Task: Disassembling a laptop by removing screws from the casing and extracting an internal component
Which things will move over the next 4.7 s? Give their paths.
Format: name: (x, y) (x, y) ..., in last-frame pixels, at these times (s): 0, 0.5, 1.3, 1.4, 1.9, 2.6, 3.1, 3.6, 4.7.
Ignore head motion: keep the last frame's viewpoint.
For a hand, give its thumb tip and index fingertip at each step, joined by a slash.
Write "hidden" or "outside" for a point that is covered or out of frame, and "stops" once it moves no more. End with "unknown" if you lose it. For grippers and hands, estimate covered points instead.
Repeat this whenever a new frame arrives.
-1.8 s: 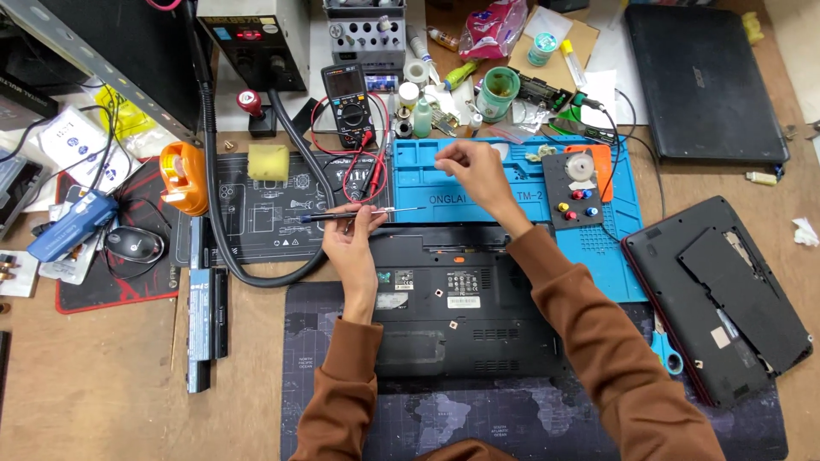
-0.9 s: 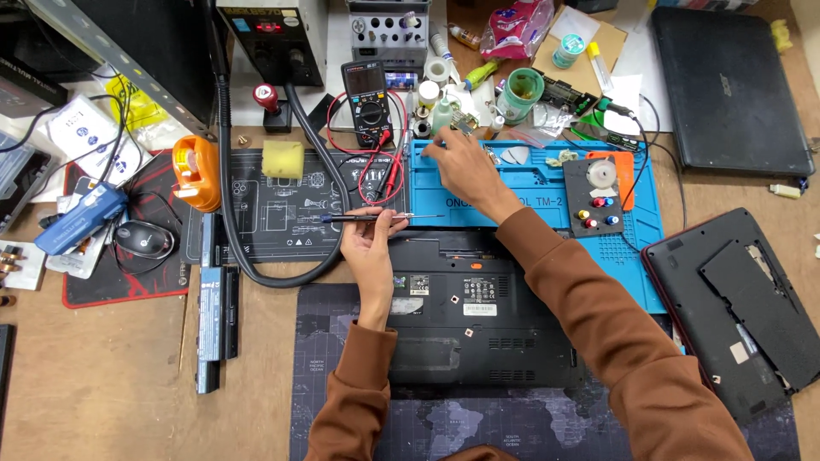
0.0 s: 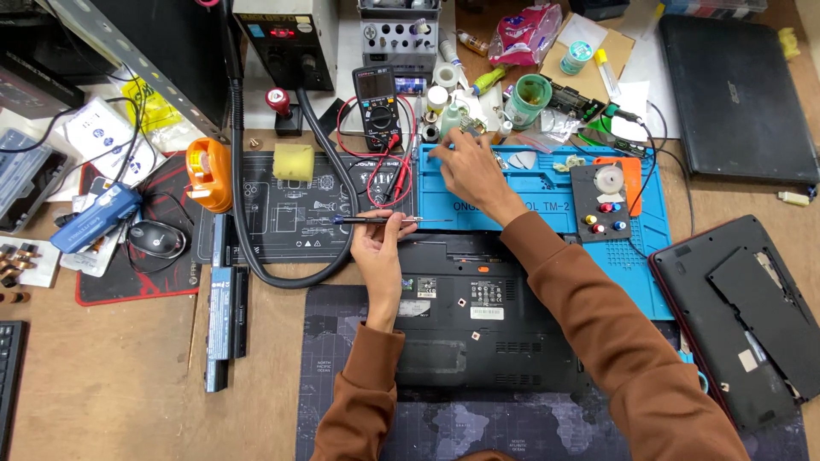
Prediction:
black precision screwdriver: (381, 220) (381, 220) (380, 220) (380, 220) (380, 220) (381, 219) (384, 218) (384, 221) (366, 279)
left hand: (396, 214)/(392, 212) (398, 213)/(393, 214) (398, 215)/(394, 214) (398, 214)/(394, 214) (398, 214)/(393, 213) (399, 214)/(395, 214) (396, 214)/(391, 214) (396, 215)/(393, 215) (392, 284)/(388, 275)
right hand: (445, 160)/(438, 160) (452, 161)/(436, 160) (444, 152)/(438, 152) (446, 150)/(443, 151) (434, 159)/(437, 158) (432, 150)/(440, 149) (533, 210)/(526, 211) (545, 295)/(539, 279) (474, 305)/(466, 292)

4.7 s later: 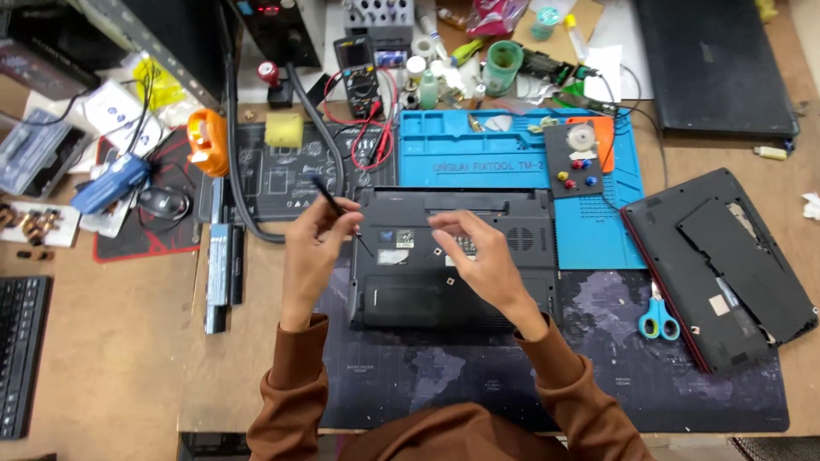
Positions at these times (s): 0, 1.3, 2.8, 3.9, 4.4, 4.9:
black precision screwdriver: (338, 210) (444, 221) (447, 221) (442, 218) (442, 225) (446, 224)
left hand: (361, 214)/(358, 207) (446, 235)/(454, 223) (454, 239)/(456, 236) (453, 237)/(446, 234) (451, 237)/(450, 234) (450, 236)/(456, 232)
right hand: (437, 235)/(430, 224) (448, 218)/(449, 206) (450, 225)/(449, 218) (443, 233)/(453, 216) (441, 232)/(453, 222) (454, 226)/(454, 214)

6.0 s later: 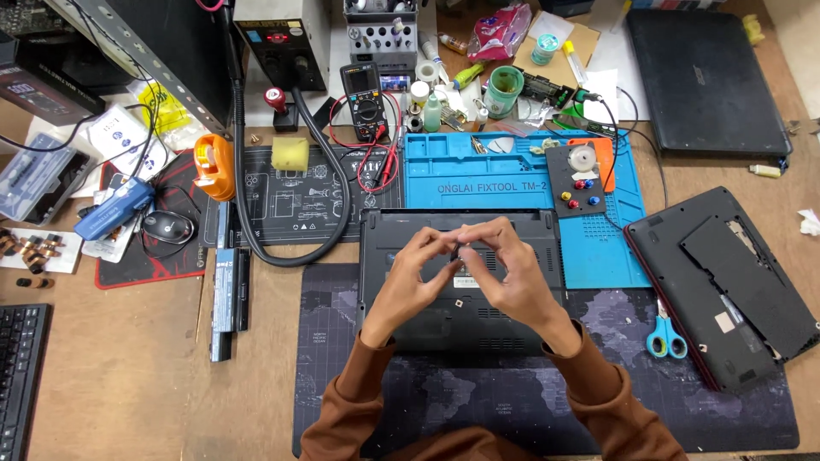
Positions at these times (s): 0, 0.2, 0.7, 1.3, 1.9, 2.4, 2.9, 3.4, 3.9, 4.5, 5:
black precision screwdriver: (456, 248) (451, 252) (380, 227) (345, 223) (341, 222) (345, 221) (339, 223) (438, 216) (357, 226) (326, 257) (333, 260)
left hand: (461, 264)/(460, 253) (461, 261)/(453, 263) (377, 219)/(380, 223) (350, 217)/(356, 218) (341, 217)/(347, 215) (349, 216)/(354, 217) (358, 221)/(358, 219) (350, 262)/(347, 238) (357, 273)/(351, 263) (355, 276)/(354, 267) (348, 272)/(349, 259)
right hand: (462, 255)/(460, 241) (456, 262)/(453, 240) (462, 257)/(454, 228) (429, 161)/(429, 157) (413, 143)/(407, 132) (434, 146)/(417, 148) (367, 253)/(360, 228) (414, 241)/(416, 224) (361, 257)/(366, 237) (348, 254)/(340, 234) (344, 246)/(347, 235)

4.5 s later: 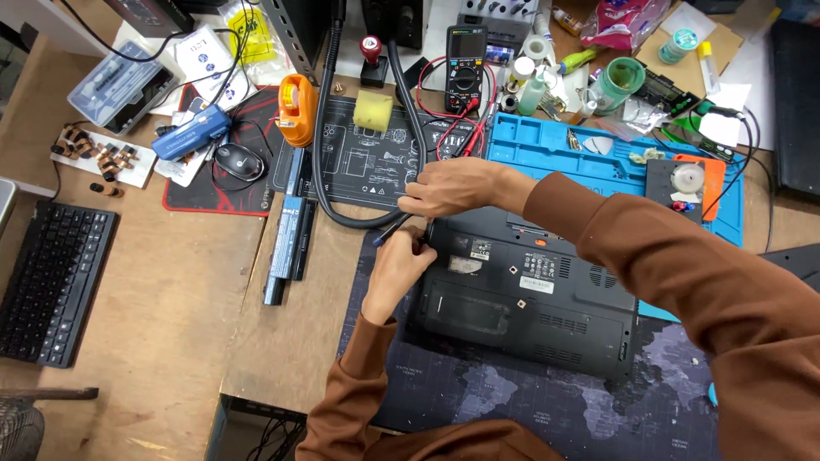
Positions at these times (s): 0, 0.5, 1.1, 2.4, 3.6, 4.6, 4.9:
black precision screwdriver: (400, 222) (409, 227) (423, 193) (468, 190) (506, 225) (386, 250) (403, 222)
silver optical drive: hidden (425, 232) (413, 233) (403, 220) (438, 239) (340, 257) (349, 233)
left hand: (430, 249)/(426, 239) (418, 242)/(419, 229) (400, 229)/(390, 218) (377, 231)/(365, 212) (409, 237)/(406, 211) (304, 252)/(306, 240) (315, 225)/(318, 216)
right hand: (423, 224)/(419, 201) (423, 215)/(428, 205) (412, 249)/(435, 211) (433, 202)/(458, 203) (474, 245)/(496, 256) (347, 281)/(374, 282) (366, 247)/(390, 251)

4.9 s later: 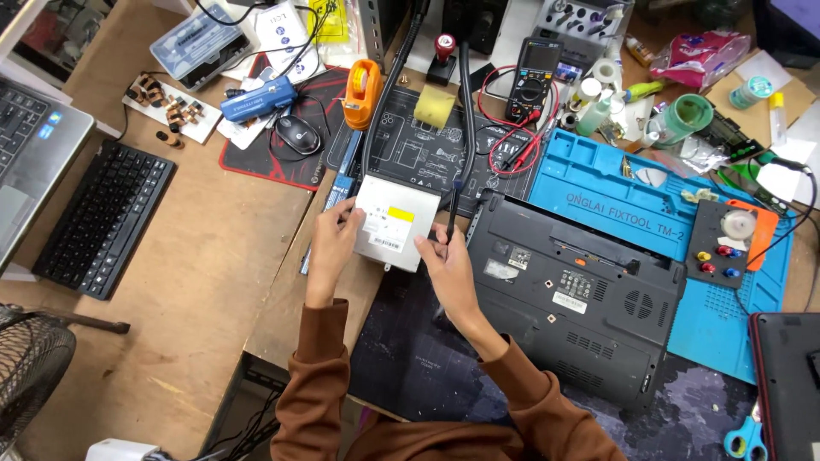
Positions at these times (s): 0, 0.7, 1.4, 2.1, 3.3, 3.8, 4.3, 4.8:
black precision screwdriver: (451, 220) (426, 245) (379, 224) (366, 225) (522, 225) (696, 338) (706, 339) (706, 334)
silver optical drive: (392, 223) (379, 257) (337, 233) (323, 227) stops
long black laptop battery with blue label: (337, 196) (340, 197) (278, 202) (280, 206) (278, 228) stops
left hand: (358, 210)/(361, 202) (346, 223)/(331, 187) (285, 231)/(270, 197) (280, 234)/(274, 205) (434, 224)/(433, 207) (493, 241)/(471, 221) (498, 231)/(485, 226) (504, 226)/(495, 225)
right hand: (411, 238)/(434, 246) (400, 265)/(413, 270) (355, 246)/(368, 252) (344, 252)/(360, 252) (517, 239)/(506, 225) (673, 332)/(681, 329) (672, 327)/(680, 327) (674, 317)/(682, 317)

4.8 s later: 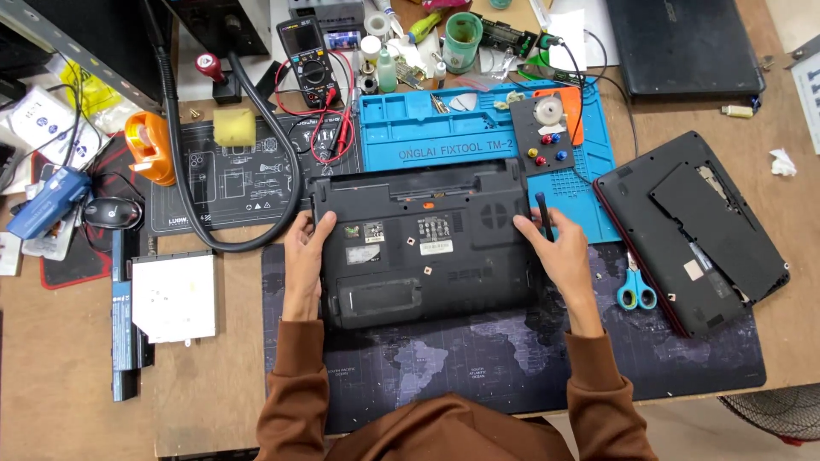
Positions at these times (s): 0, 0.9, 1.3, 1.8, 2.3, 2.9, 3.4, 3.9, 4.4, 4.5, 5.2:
black precision screwdriver: (546, 220) (555, 245) (539, 274) (555, 239) (538, 191) (516, 190) (515, 162) (541, 165) (517, 165) (520, 163) (523, 159)
black laptop with white stickers and orange latch: (425, 243) (409, 234) (372, 262) (381, 259) (408, 262) stops
left hand: (332, 212)/(328, 214) (309, 238)/(301, 229) (250, 274)/(241, 241) (253, 279)/(252, 251) (323, 298)/(316, 319) (321, 303)/(300, 298) (355, 253)/(333, 235) (477, 204)/(487, 175) (506, 179)/(524, 168) (507, 178)/(523, 172) (517, 176)/(528, 173)
right hand: (514, 220)/(527, 214) (523, 264)/(523, 233) (516, 313)/(524, 283) (525, 257)/(517, 238) (514, 197)/(507, 200) (492, 191)/(506, 212) (503, 164)/(505, 173) (545, 161)/(577, 137) (508, 167)/(532, 152) (507, 163)/(531, 156) (530, 153)/(538, 144)

